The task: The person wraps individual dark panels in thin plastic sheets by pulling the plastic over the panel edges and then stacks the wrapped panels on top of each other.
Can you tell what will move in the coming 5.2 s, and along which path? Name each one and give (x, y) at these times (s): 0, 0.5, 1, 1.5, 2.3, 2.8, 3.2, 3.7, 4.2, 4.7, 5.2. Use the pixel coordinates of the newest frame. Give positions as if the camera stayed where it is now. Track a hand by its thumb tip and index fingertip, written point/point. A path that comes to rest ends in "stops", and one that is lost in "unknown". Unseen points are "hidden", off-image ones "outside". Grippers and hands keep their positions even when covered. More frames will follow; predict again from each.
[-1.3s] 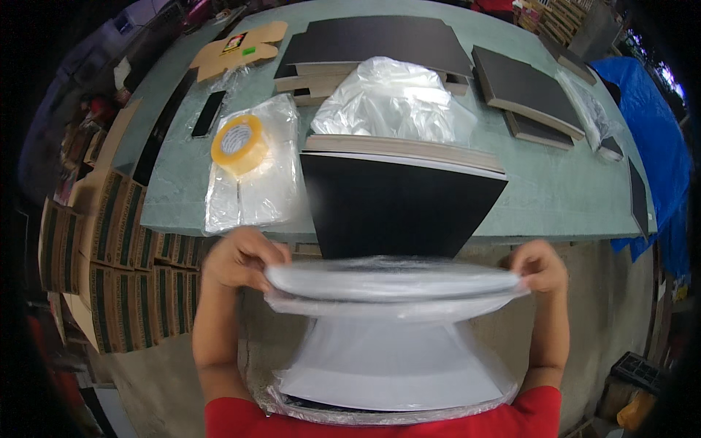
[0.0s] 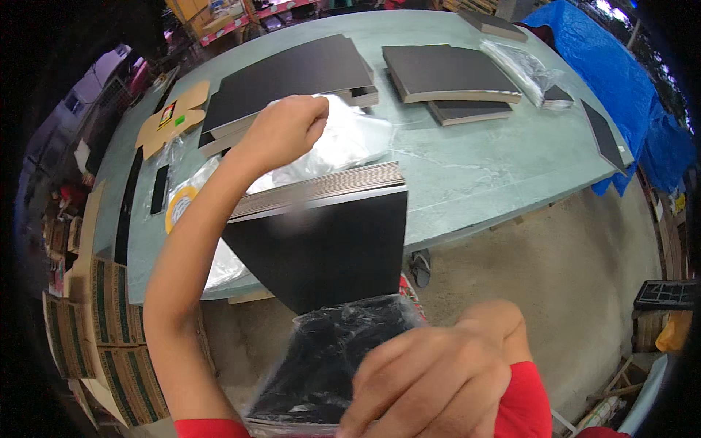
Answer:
clear plastic bag: hidden (322, 127) (242, 109) (312, 312) (296, 260) (305, 306) (311, 293) (289, 305) (353, 332) (355, 315) (306, 283)
left hand: (322, 130)/(316, 122) (320, 109)/(314, 103) (193, 88)/(199, 84) (285, 276)/(290, 294) (348, 303)/(335, 305) (189, 302)/(194, 307) (295, 291)/(294, 293) (340, 340)/(334, 323) (286, 311)/(305, 325) (334, 382)/(327, 377) (231, 301)/(228, 302)
right hand: outside (403, 395)/(346, 382) (360, 389)/(342, 371) (338, 302)/(335, 285) (345, 281)/(346, 290) (372, 285)/(376, 288) (358, 262)/(364, 278) (344, 304)/(348, 284) (372, 370)/(352, 358) (421, 257)/(406, 227) (447, 229)/(433, 205)

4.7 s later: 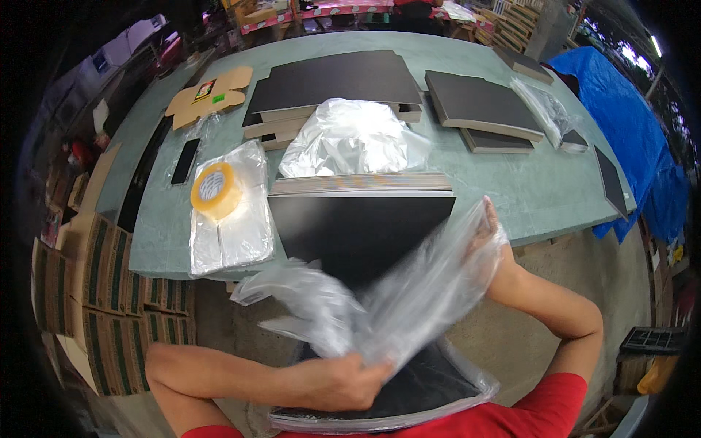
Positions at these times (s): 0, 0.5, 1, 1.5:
clear plastic bag: (389, 307) (354, 266) (359, 268) (380, 330)
black panel with white back: (359, 235) (359, 235) (356, 277) (379, 320)
left hand: (359, 371)/(353, 366) (266, 277)/(261, 278) (255, 256)/(273, 227) (310, 312)/(309, 309)
right hand: (452, 261)/(442, 233) (482, 237)/(475, 213) (478, 262)/(469, 236) (414, 297)/(416, 296)

